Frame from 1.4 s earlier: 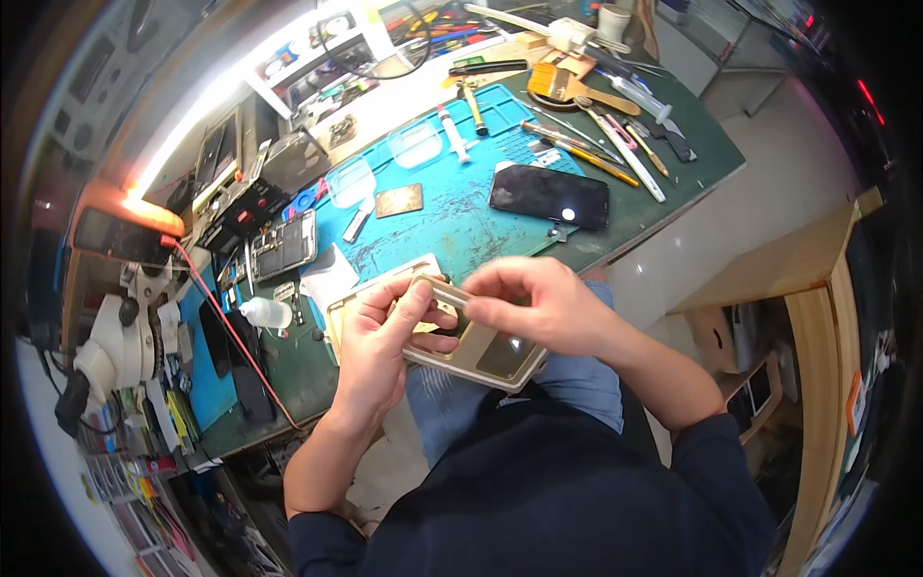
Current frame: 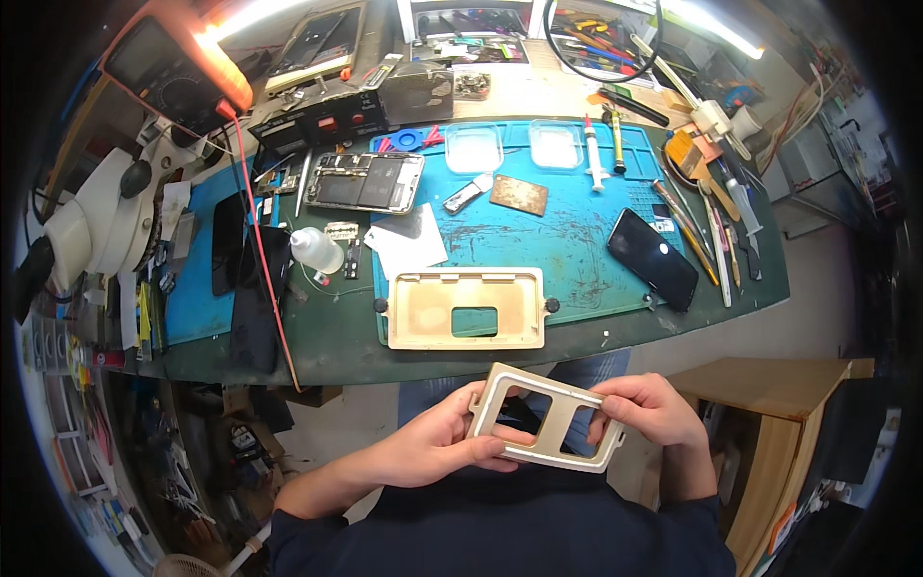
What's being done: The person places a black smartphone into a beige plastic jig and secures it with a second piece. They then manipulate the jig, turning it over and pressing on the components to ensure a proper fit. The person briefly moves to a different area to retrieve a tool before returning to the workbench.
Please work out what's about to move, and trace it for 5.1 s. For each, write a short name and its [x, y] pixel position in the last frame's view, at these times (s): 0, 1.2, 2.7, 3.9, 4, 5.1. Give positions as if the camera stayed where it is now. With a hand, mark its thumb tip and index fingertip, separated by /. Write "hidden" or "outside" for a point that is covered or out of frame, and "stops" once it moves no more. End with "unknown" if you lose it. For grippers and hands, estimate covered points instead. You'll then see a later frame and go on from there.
beige jig lid with two windows: [549, 420] [524, 194] [609, 246] stops
beige jig base with black knobs: [466, 309] [466, 309] [467, 309] [493, 290] [494, 284] [477, 287]
black smartphone screen: [652, 258] [646, 254] [622, 243] [503, 260] [503, 255] [482, 264]
left hand: [499, 438]/[515, 389] [456, 194]/[468, 187] [402, 363]/[409, 262] [414, 224]/[484, 209] [421, 224]/[476, 206] [442, 237]/[446, 200]
right hand: [606, 405]/[580, 403] [659, 290]/[678, 245] [663, 262]/[647, 234] [538, 279]/[529, 236] [538, 280]/[530, 237] [525, 284]/[515, 248]

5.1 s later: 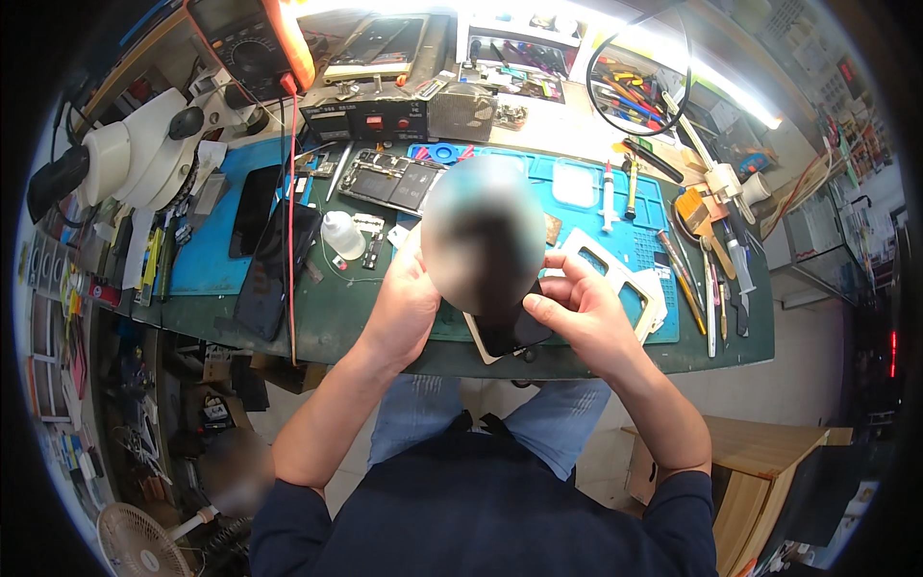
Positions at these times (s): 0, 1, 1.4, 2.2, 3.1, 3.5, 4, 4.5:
beige jig base with black knobs: [487, 296] [487, 282] [487, 282] [485, 280] [499, 298] [509, 308] [609, 330] [578, 327]
black smartphone screen: [495, 277] [490, 280] [490, 280] [487, 279] [502, 296] [511, 308] [611, 351] [574, 350]
left hand: [466, 244]/[474, 213] [476, 257]/[466, 217] [479, 258]/[468, 219] [468, 253]/[463, 220] [483, 261]/[481, 230] [495, 357]/[489, 301] [543, 397]/[552, 346] [560, 374]/[568, 346]
right hand: [530, 302]/[526, 269] [530, 300]/[528, 261] [530, 299]/[530, 261] [538, 296]/[539, 265] [554, 330]/[536, 295] [547, 362]/[541, 316] [593, 376]/[550, 324] [583, 376]/[535, 331]

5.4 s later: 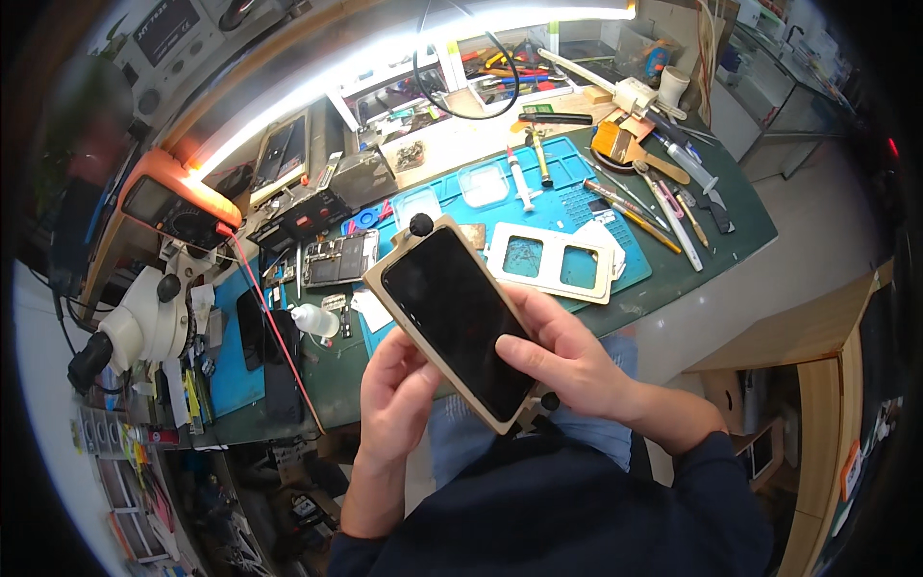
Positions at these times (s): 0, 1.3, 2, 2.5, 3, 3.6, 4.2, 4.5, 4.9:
beige jig base with black knobs: [459, 323] [429, 352] [436, 346] [435, 336] [404, 329] [372, 329] [394, 338] stops
black smartphone screen: [460, 322] [433, 343] [444, 330] [459, 320] [463, 309] [469, 294] [466, 312] [439, 302] [419, 316]
left hand: [432, 365]/[433, 316] [438, 362]/[421, 326] [442, 342]/[421, 330] [448, 331]/[421, 313] [386, 310]/[398, 291] [316, 326]/[386, 279] [358, 342]/[392, 284] [376, 350]/[387, 293] [357, 354]/[383, 300]
right hand: [502, 345]/[477, 291] [466, 394]/[439, 324] [479, 377]/[450, 310] [474, 357]/[455, 313] [484, 328]/[455, 286] [529, 265]/[451, 278] [466, 327]/[458, 256] [465, 304]/[454, 257] [452, 311]/[435, 279]

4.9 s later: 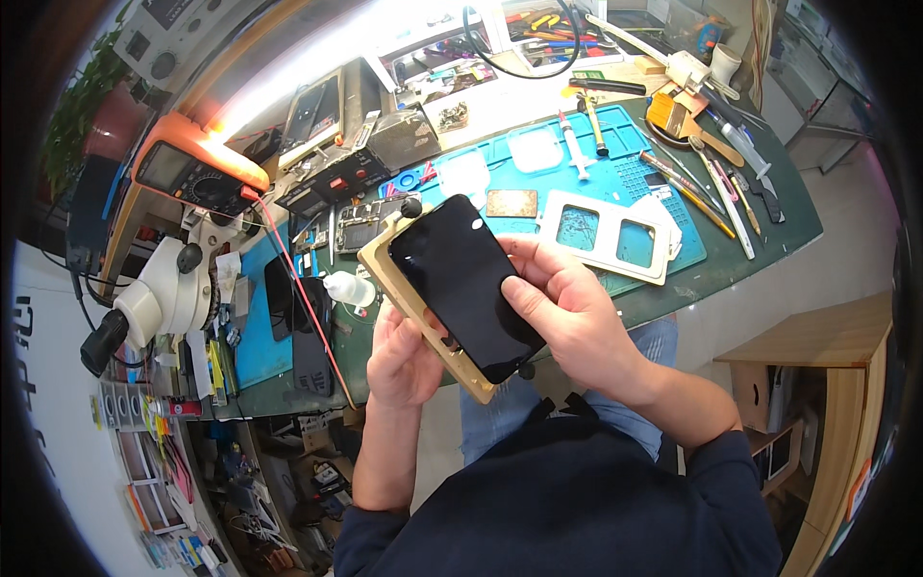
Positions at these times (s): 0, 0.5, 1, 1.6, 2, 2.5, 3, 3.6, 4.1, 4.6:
beige jig base with black knobs: [440, 309] [447, 306] [448, 307] [474, 306] [482, 299] [513, 301] [529, 278] [548, 270] [521, 291] [544, 330]
black smartphone screen: [467, 288] [461, 299] [458, 302] [476, 303] [483, 296] [516, 291] [560, 308] [553, 271] [521, 288] [546, 330]
left hand: [397, 329]/[426, 269] [408, 329]/[434, 262] [417, 317]/[445, 245] [465, 312]/[456, 260] [472, 306]/[455, 253] [512, 344]/[510, 310] [544, 322]/[526, 293] [521, 349]/[502, 309] [497, 344]/[485, 304] [513, 371]/[508, 345]
right hand: [504, 285]/[486, 248] [497, 295]/[481, 260] [493, 303]/[487, 257] [489, 303]/[511, 264] [517, 298]/[499, 279] [562, 285]/[514, 283] [569, 289]/[538, 309] [577, 305]/[570, 248] [546, 318]/[551, 270] [555, 323]/[560, 281]

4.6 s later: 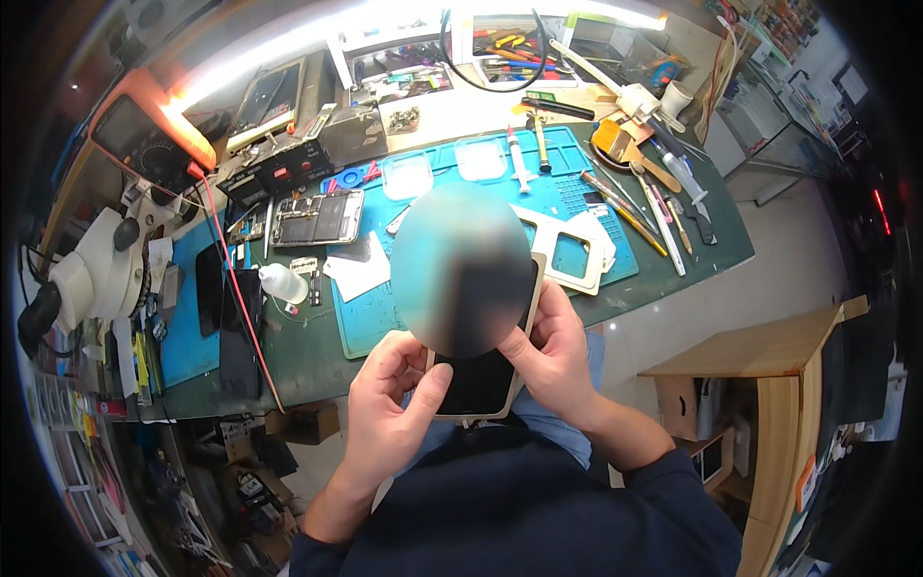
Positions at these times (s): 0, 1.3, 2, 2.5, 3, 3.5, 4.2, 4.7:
beige jig base with black knobs: [483, 332] [456, 417] [452, 410] [477, 330] [478, 341] [482, 341] [458, 393] [444, 391]
black smartphone screen: [485, 332] [432, 402] [432, 394] [486, 332] [481, 343] [483, 342] [458, 394] [444, 394]
left hand: [451, 373]/[446, 346] [427, 386]/[398, 386] [437, 388]/[421, 380] [455, 375]/[431, 349] [449, 368]/[434, 348] [458, 385]/[442, 338] [441, 388]/[436, 353] [429, 387]/[423, 355]
right hand: [495, 324]/[499, 285] [482, 430]/[475, 422] [479, 426]/[475, 414] [502, 347]/[503, 312] [500, 352]/[502, 307] [496, 355]/[506, 298] [465, 411]/[457, 349] [457, 411]/[445, 353]

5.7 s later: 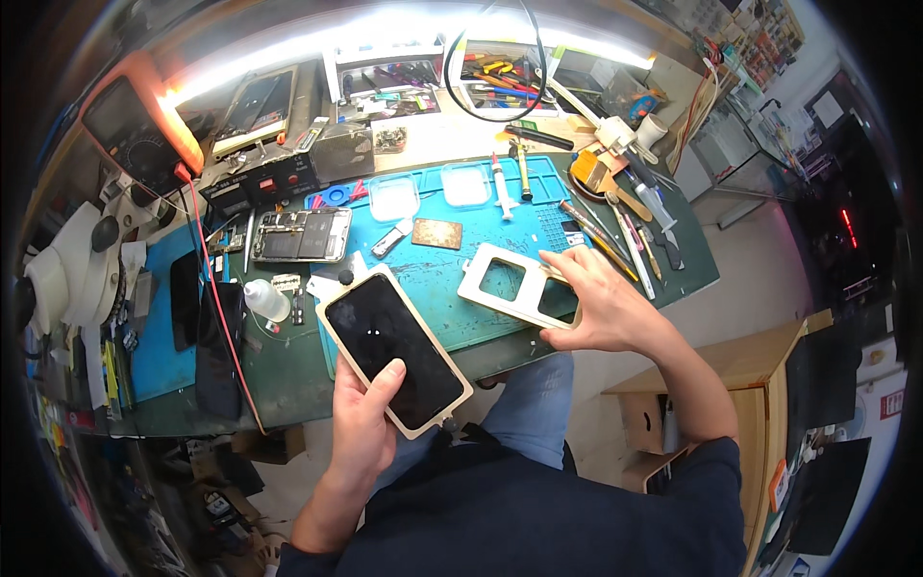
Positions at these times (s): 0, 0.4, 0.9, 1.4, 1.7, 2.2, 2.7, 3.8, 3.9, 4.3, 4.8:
beige jig lid with two windows: [528, 290] [530, 310] [517, 326] [530, 292] [522, 301] [473, 268] [438, 286] [411, 287] [412, 286] [409, 282] [402, 286]
beige jig base with black knobs: [392, 351] [401, 341] [406, 347] [387, 346] [378, 338] [394, 338] [390, 331] [385, 340] [385, 339] [385, 338] [378, 344]
black smartphone screen: [392, 351] [403, 341] [406, 347] [387, 346] [378, 338] [395, 336] [390, 331] [385, 340] [385, 339] [383, 341] [376, 345]
left hand: [399, 364]/[380, 324] [408, 355]/[390, 315] [401, 359]/[392, 322] [346, 339]/[395, 301] [313, 326]/[388, 293] [343, 356]/[403, 294] [361, 359]/[409, 294] [338, 357]/[392, 291] [338, 357]/[393, 290] [334, 363]/[385, 291] [327, 365]/[376, 288]
right hand: [553, 334]/[551, 257] [551, 304]/[546, 290] [550, 295]/[527, 316] [576, 268]/[506, 270] [573, 265]/[482, 272] [470, 281]/[454, 240] [430, 335]/[440, 233] [406, 335]/[416, 232] [406, 334]/[416, 231] [399, 335]/[414, 232] [392, 339]/[409, 231]

